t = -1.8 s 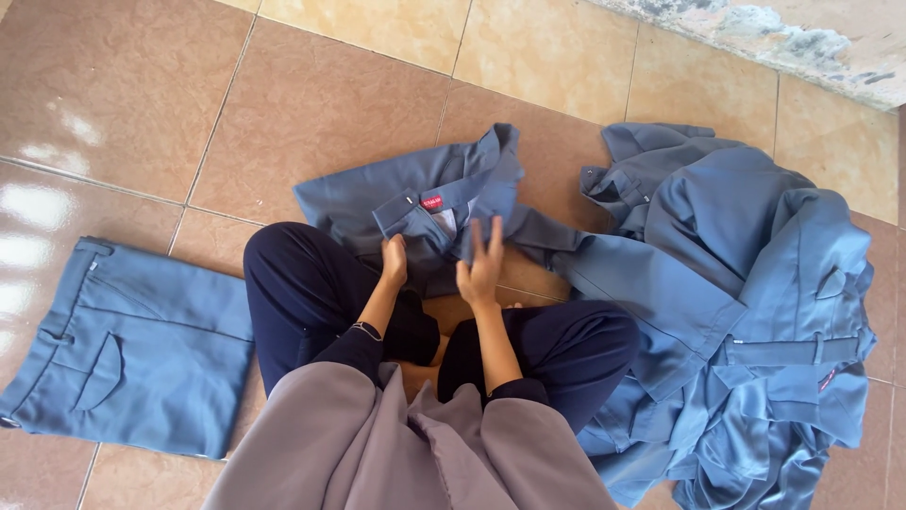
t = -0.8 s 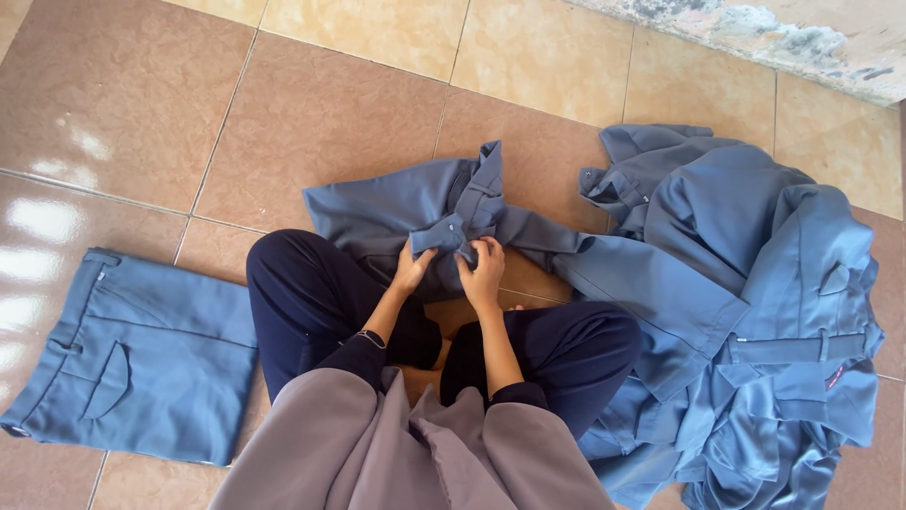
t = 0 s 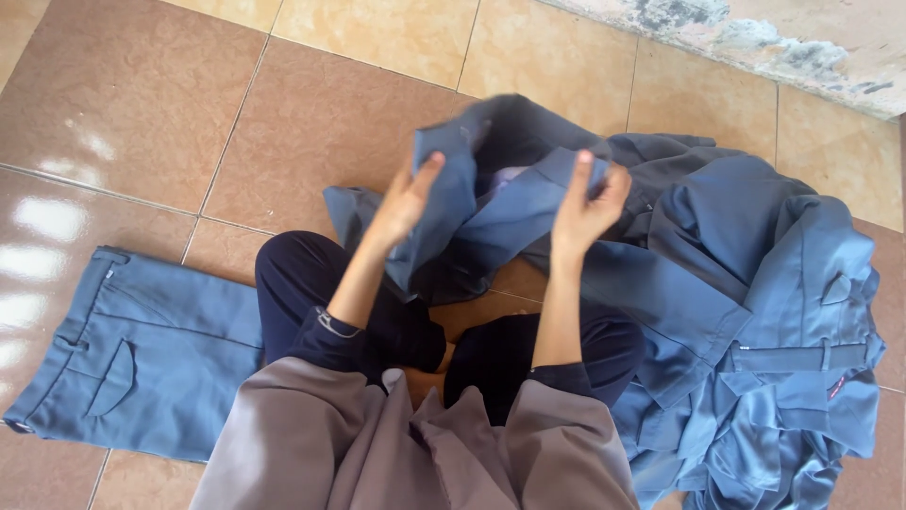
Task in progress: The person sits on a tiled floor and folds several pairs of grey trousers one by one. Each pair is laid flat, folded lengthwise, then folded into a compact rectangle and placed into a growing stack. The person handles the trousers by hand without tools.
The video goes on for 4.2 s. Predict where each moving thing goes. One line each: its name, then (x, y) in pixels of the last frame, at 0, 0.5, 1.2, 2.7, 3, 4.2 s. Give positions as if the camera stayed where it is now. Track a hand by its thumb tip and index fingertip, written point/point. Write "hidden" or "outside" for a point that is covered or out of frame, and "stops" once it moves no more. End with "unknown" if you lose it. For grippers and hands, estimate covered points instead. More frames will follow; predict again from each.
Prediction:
grey-blue trousers: (481, 198) (466, 221) (440, 196) (478, 199) (477, 203) (430, 169)
left hand: (435, 153)/(433, 140) (497, 195)/(477, 195) (404, 140)/(410, 157) (338, 169)/(296, 170) (445, 247)/(443, 229) (407, 154)/(399, 182)
right hand: (590, 157)/(590, 180) (507, 176)/(487, 186) (425, 259)/(456, 215) (503, 248)/(500, 241) (494, 248)/(494, 241) (503, 245)/(514, 235)

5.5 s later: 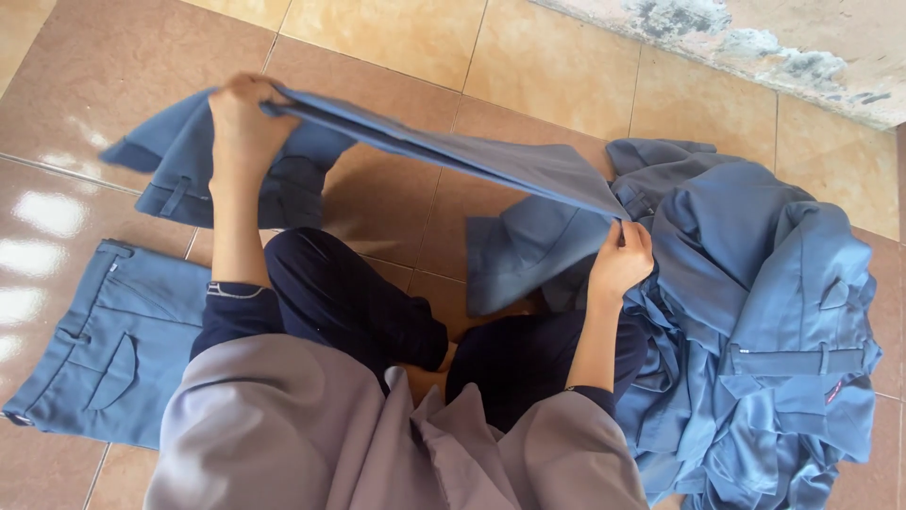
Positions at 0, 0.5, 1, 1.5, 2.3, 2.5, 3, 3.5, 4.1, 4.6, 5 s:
grey-blue trousers: (425, 149) (416, 195) (447, 77) (406, 171) (383, 157) (353, 159) (356, 167) (340, 163) (343, 167) (347, 171) (380, 181)
left hand: (291, 118)/(288, 106) (280, 130)/(282, 122) (303, 1)/outside (308, 215)/(271, 203) (347, 196)/(342, 190) (332, 210)/(316, 195) (402, 254)/(404, 212) (348, 229)/(343, 202) (390, 247)/(388, 203) (392, 250)/(391, 203) (426, 263)/(438, 232)
right hand: (620, 225)/(618, 227) (582, 240)/(577, 233) (734, 164)/(756, 138) (496, 255)/(501, 248) (493, 262)/(508, 233) (494, 261)/(522, 231) (543, 251)/(547, 261) (512, 255)/(532, 259) (527, 260)/(533, 265) (549, 235)/(558, 234) (644, 225)/(654, 231)

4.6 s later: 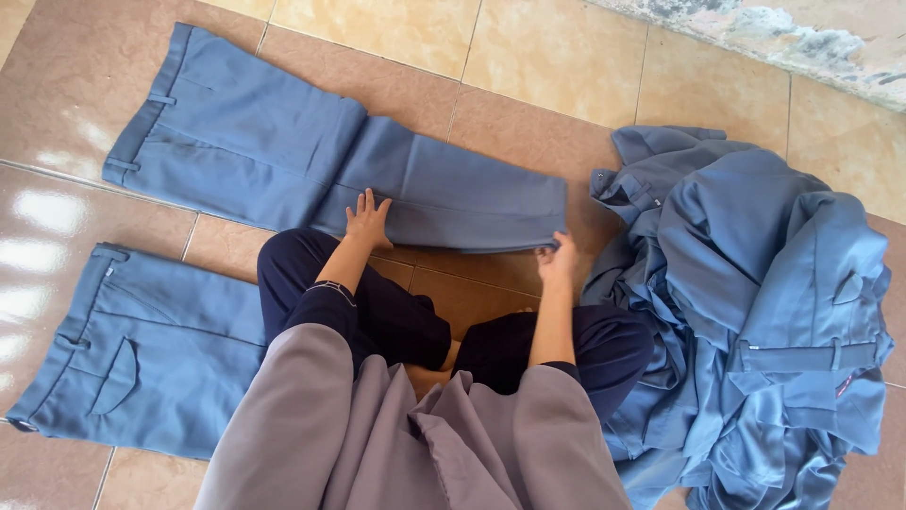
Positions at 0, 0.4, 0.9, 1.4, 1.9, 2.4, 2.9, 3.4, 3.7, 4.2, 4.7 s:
grey-blue trousers: (343, 167) (376, 177) (360, 171) (353, 172) (342, 163) (326, 163) (334, 162) (417, 183) (416, 185) (424, 185) (469, 196)
left hand: (390, 248)/(389, 200) (426, 260)/(438, 229) (469, 270)/(476, 243) (485, 233)/(474, 230) (405, 201)/(401, 193) (370, 222)/(336, 196) (374, 221)/(348, 197) (395, 219)/(381, 191) (386, 231)/(369, 190) (389, 236)/(372, 192) (427, 244)/(424, 212)
right hand: (553, 230)/(562, 229) (651, 221)/(662, 226) (553, 220)/(561, 202) (471, 249)/(486, 229) (484, 241)/(509, 229) (476, 241)/(484, 231) (507, 240)/(506, 225) (588, 238)/(588, 230) (566, 237)/(596, 244) (600, 218)/(608, 208) (594, 218)/(611, 201)

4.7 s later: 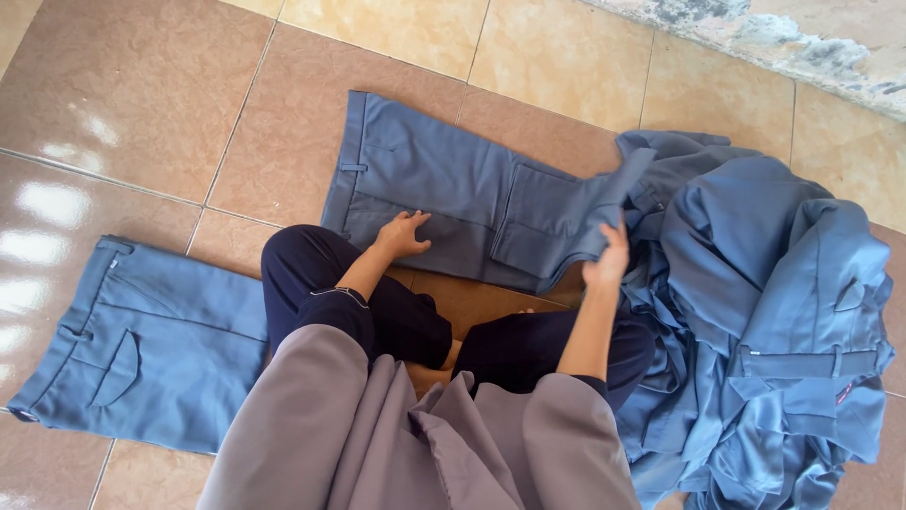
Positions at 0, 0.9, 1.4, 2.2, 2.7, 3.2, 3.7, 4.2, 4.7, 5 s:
grey-blue trousers: (474, 198) (444, 190) (433, 185) (410, 187) (434, 191) (431, 187) (435, 193) (457, 197) (461, 195) (490, 190)
left hand: (431, 246)/(429, 214) (478, 232)/(470, 221) (387, 181)/(383, 181) (429, 276)/(441, 223) (418, 252)/(441, 223) (421, 236)/(431, 213) (419, 271)/(432, 232) (395, 263)/(398, 215) (425, 275)/(413, 215) (439, 249)/(427, 210)
right hand: (599, 223)/(616, 207) (462, 249)/(472, 232) (481, 247)/(504, 227) (473, 264)/(472, 242) (446, 287)/(450, 281) (485, 261)/(487, 229) (468, 265)/(472, 258) (466, 289)/(486, 251) (499, 247)/(512, 237) (536, 240)/(552, 229)

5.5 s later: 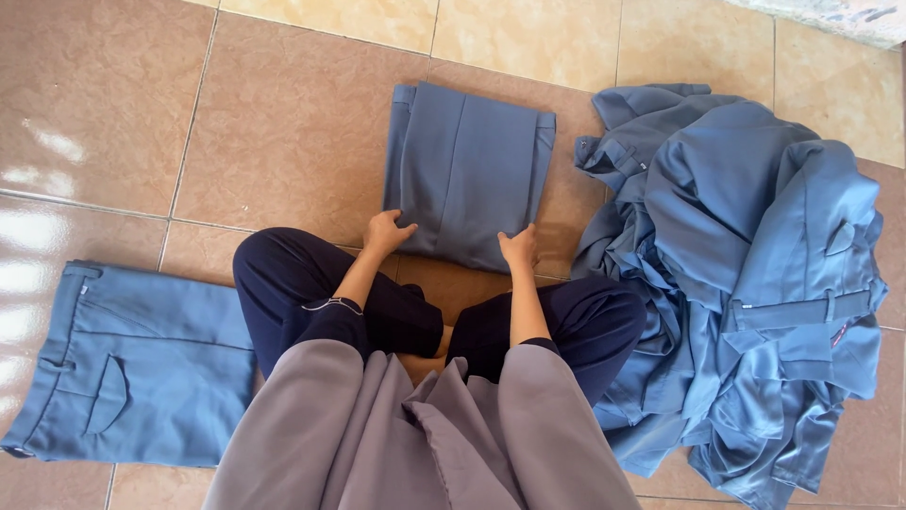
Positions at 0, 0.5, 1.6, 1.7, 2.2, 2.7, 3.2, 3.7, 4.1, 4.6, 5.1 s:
grey-blue trousers: (467, 176) (466, 176) (465, 182) (464, 181) (485, 181) (459, 156) (460, 151) (453, 181) stops
left hand: (414, 226)/(399, 214) (416, 218)/(401, 215) (432, 234)/(414, 189) (448, 270)/(440, 207) (456, 269)/(471, 215) (474, 235)/(475, 228) (393, 212)/(371, 201) (392, 249)/(375, 238) (385, 206)/(377, 198) (387, 211)/(372, 209) (404, 217)/(386, 215)
right hand: (502, 233)/(532, 224) (489, 234)/(513, 234) (507, 230)/(532, 231) (503, 232)/(530, 226) (514, 196)/(542, 172) (379, 224)/(375, 191) (505, 234)/(525, 224) (501, 267)/(512, 256) (513, 226)/(523, 220) (508, 233)/(525, 231) (510, 229)/(525, 232)

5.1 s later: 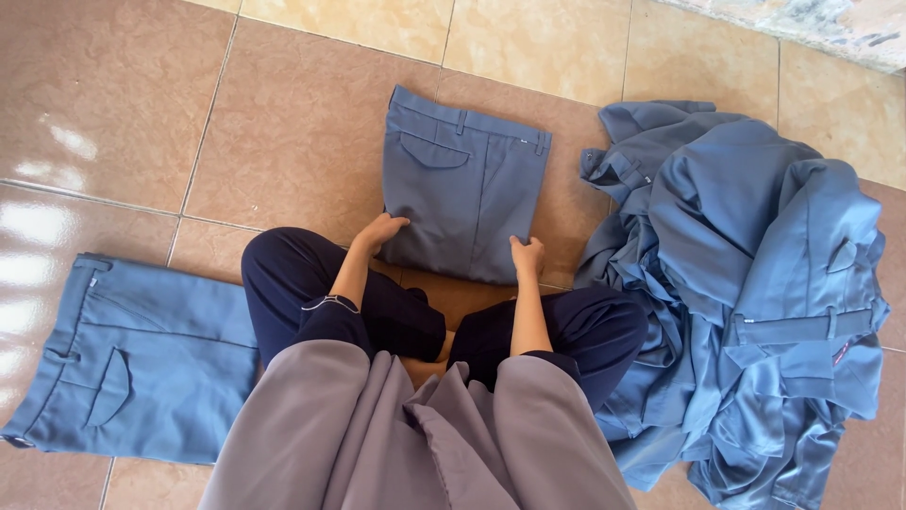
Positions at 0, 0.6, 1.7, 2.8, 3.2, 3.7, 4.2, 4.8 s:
grey-blue trousers: (462, 187) (461, 189) (461, 190) (460, 201) (459, 206) (433, 177) (248, 211) (4, 390)
left hand: (411, 222)/(393, 219) (409, 214)/(390, 230) (412, 217)/(391, 218) (403, 202)/(389, 204) (405, 187)/(405, 196) (341, 164)/(345, 190) (125, 267)/(156, 291) outside
right hand: (515, 237)/(529, 241) (499, 249)/(519, 252) (498, 246)/(515, 246) (503, 227)/(523, 236) (508, 207)/(525, 218) (505, 181)/(528, 180) (353, 195)/(379, 163) (110, 309)/(100, 279)

